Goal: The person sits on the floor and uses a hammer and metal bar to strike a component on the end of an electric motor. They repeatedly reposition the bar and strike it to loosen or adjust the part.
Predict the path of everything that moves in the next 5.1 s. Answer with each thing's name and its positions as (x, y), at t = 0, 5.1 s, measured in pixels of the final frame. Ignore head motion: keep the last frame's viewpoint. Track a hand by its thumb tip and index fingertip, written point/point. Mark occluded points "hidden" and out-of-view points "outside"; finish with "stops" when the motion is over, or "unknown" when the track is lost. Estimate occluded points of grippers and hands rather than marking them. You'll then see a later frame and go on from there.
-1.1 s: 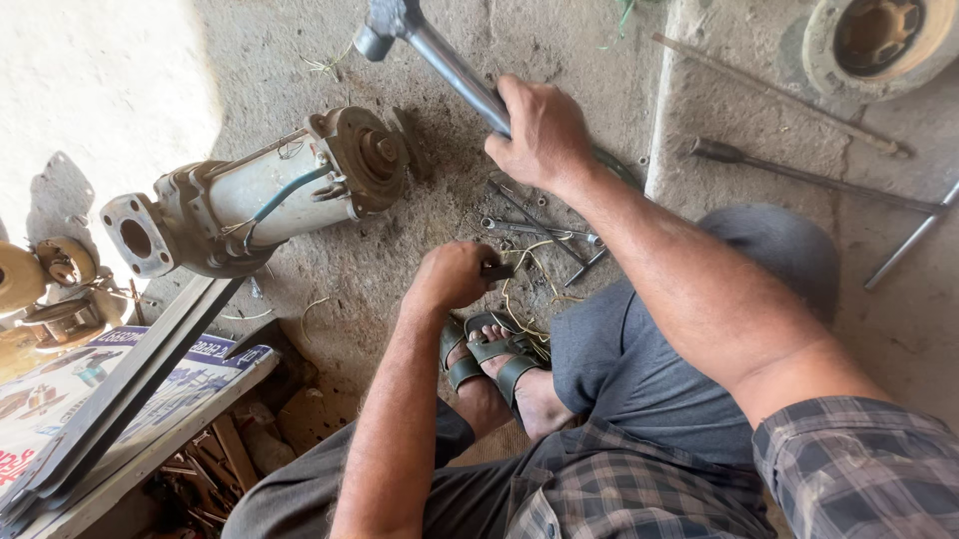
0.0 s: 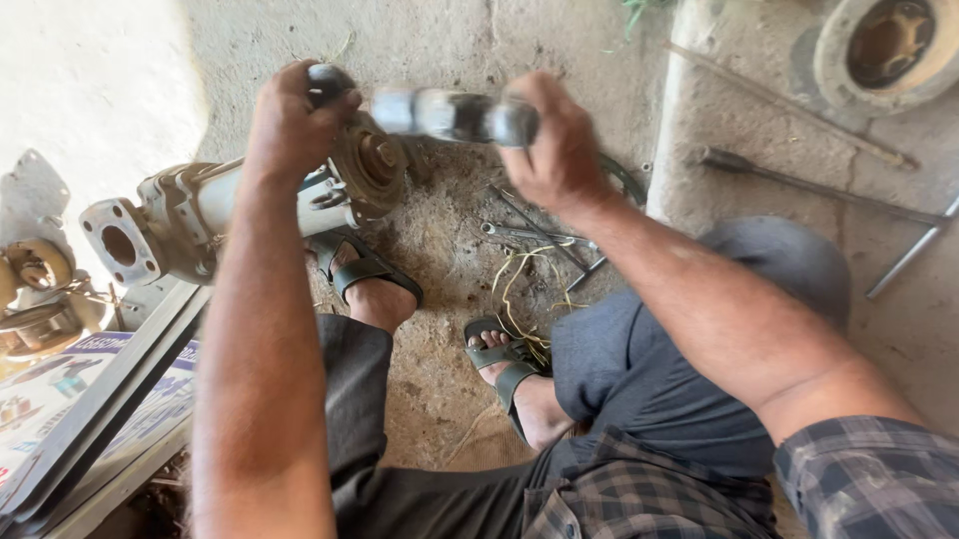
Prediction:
hammer with steel handle: (454, 117) (490, 97)
right hand: (500, 110)/(512, 113) (506, 142)/(513, 114)

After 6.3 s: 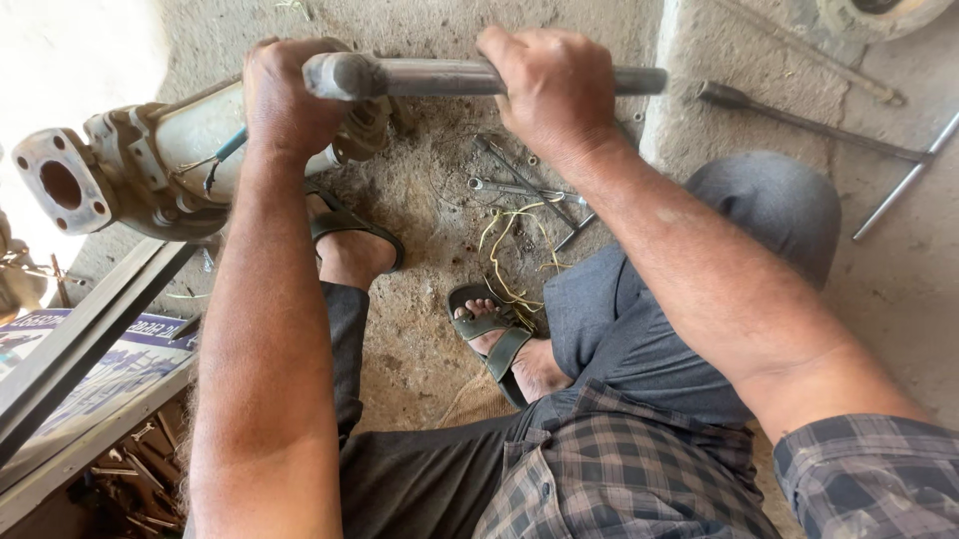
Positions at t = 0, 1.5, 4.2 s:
hammer with steel handle: (457, 78) (445, 52) hidden
left hand: (363, 75)/(351, 57) (341, 63)/(336, 47) (341, 56)/(329, 38)

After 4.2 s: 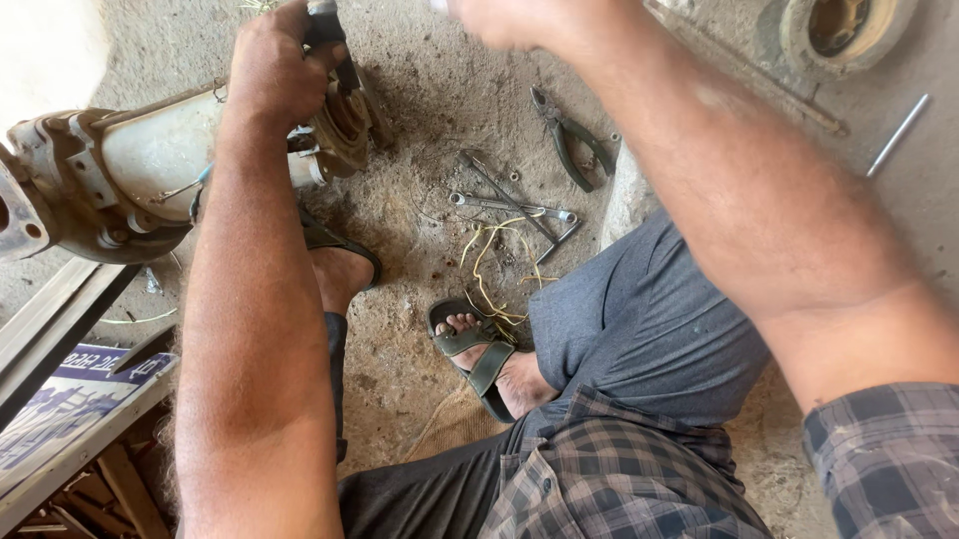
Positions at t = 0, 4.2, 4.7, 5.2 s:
short rectangular metal bar: (330, 40) (324, 53) (450, 129) hidden
green-handled pliers: (566, 135) (566, 135) (573, 104) (486, 16)
left hand: (339, 54)/(326, 35) (298, 23)/(290, 22) (470, 123)/(460, 120) (351, 115)/(383, 91)

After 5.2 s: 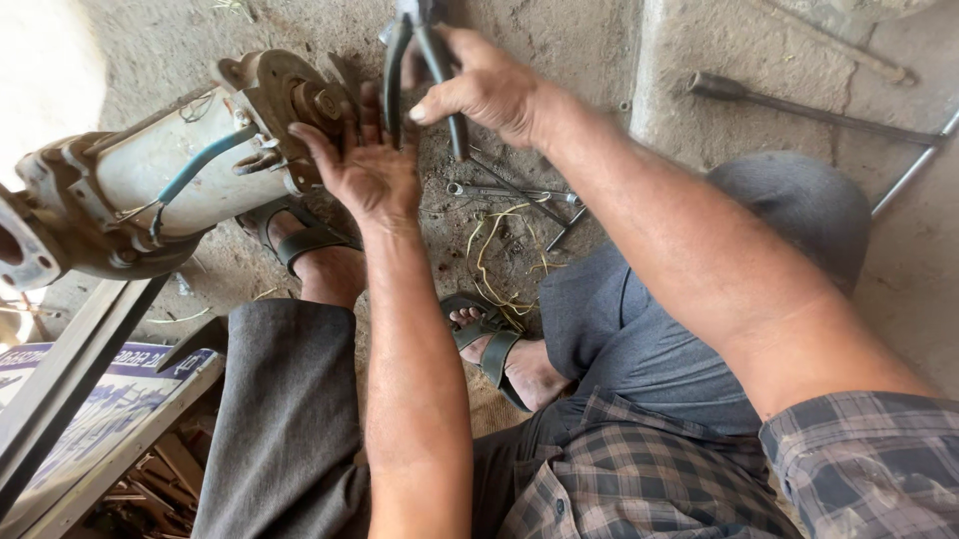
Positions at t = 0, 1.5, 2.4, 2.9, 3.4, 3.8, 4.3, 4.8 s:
green-handled pliers: (415, 45) (375, 27) (360, 78) (343, 71) (368, 82) (461, 123) (418, 196) (407, 252)
grey electric pump motor: (168, 172) (168, 172) (168, 172) (168, 172) (168, 172) (169, 175) (178, 213) (177, 210)
left hand: (306, 134)/(348, 93) (271, 85)/(322, 85) (266, 88)/(302, 65) (272, 92)/(316, 56) (272, 94)/(298, 58) (278, 115)/(296, 102) (323, 248)/(348, 243) (325, 235)/(347, 228)
right hand: (419, 117)/(411, 81) (423, 93)/(400, 40) (389, 80)/(400, 70) (379, 87)/(375, 48) (423, 115)/(410, 93) (493, 175)/(496, 166) (459, 235)/(457, 228) (451, 295)/(431, 260)

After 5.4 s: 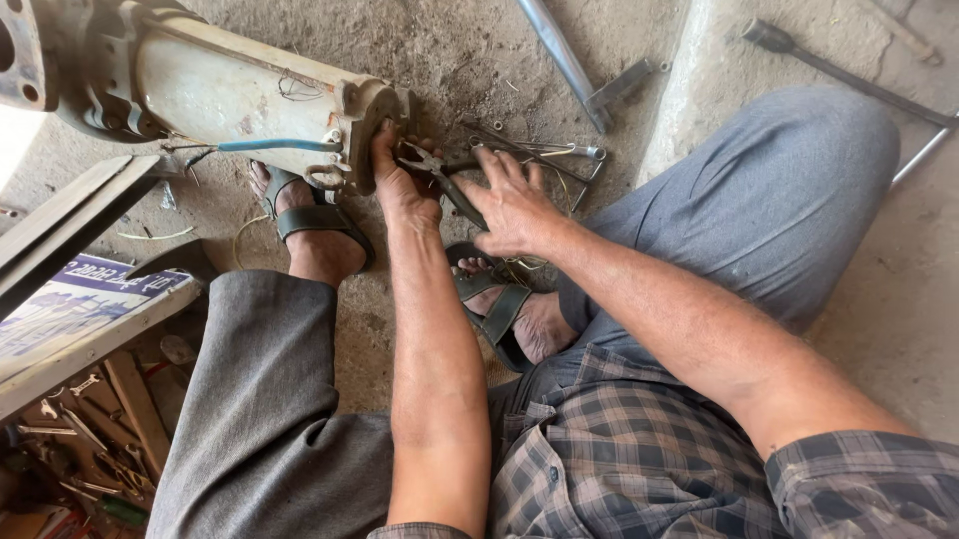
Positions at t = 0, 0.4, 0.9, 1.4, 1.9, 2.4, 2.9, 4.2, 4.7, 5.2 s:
short rectangular metal bar: (622, 84) (622, 84) (622, 84) (622, 84) (622, 84) (622, 84) (622, 84) (466, 113) (453, 78) (427, 78)
green-handled pliers: (445, 172) (447, 164) (452, 167) (455, 164) (456, 163) (448, 155) (488, 100) (498, 77) stops
grey electric pump motor: (210, 93) (205, 100) (212, 88) (222, 88) (230, 86) (222, 86) (205, 75) (210, 107) (232, 105) (227, 99)
left hand: (391, 130)/(405, 129) (384, 134)/(403, 133) (390, 128)/(407, 130) (392, 128)/(412, 132) (400, 123)/(416, 124) (393, 141)/(418, 125) (394, 116)/(416, 133) (379, 162)/(409, 123) (393, 136)/(416, 119) (395, 142)/(413, 118)
right hand: (489, 247)/(462, 179) (486, 244)/(463, 174) (490, 250)/(461, 177) (492, 248)/(464, 172) (489, 247)/(468, 175) (482, 236)/(478, 181) (517, 163)/(519, 140) (462, 119)/(480, 55) (444, 75)/(487, 22) (424, 80)/(436, 36)

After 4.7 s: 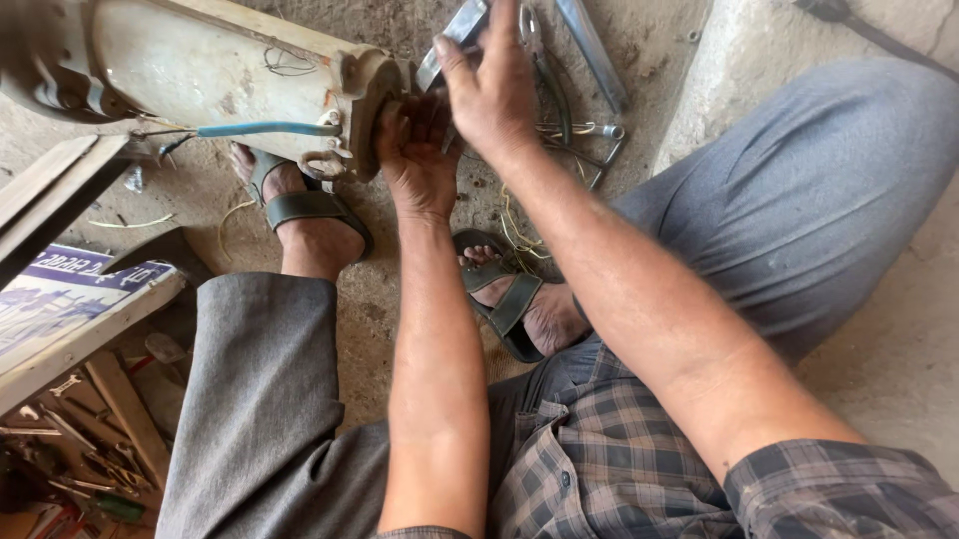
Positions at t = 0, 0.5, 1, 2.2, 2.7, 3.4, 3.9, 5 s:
short rectangular metal bar: (451, 43) (418, 43) (420, 50) (410, 72) (425, 59) (436, 53) (430, 66) (456, 73)
grey electric pump motor: (187, 72) (179, 61) (176, 62) (164, 39) (167, 57) (178, 43) (182, 51) (168, 34)
left hand: (384, 113)/(408, 92) (384, 118)/(403, 89) (382, 118)/(409, 93) (380, 114)/(406, 76) (383, 115)/(410, 87) (383, 113)/(412, 87) (377, 120)/(401, 101) (428, 103)/(431, 116)
right hand: (441, 40)/outside (422, 48)/outside (413, 56)/(418, 9) (415, 78)/(411, 35) (431, 62)/(430, 26) (439, 41)/(443, 1) (421, 47)/(429, 2) (453, 64)/(449, 32)

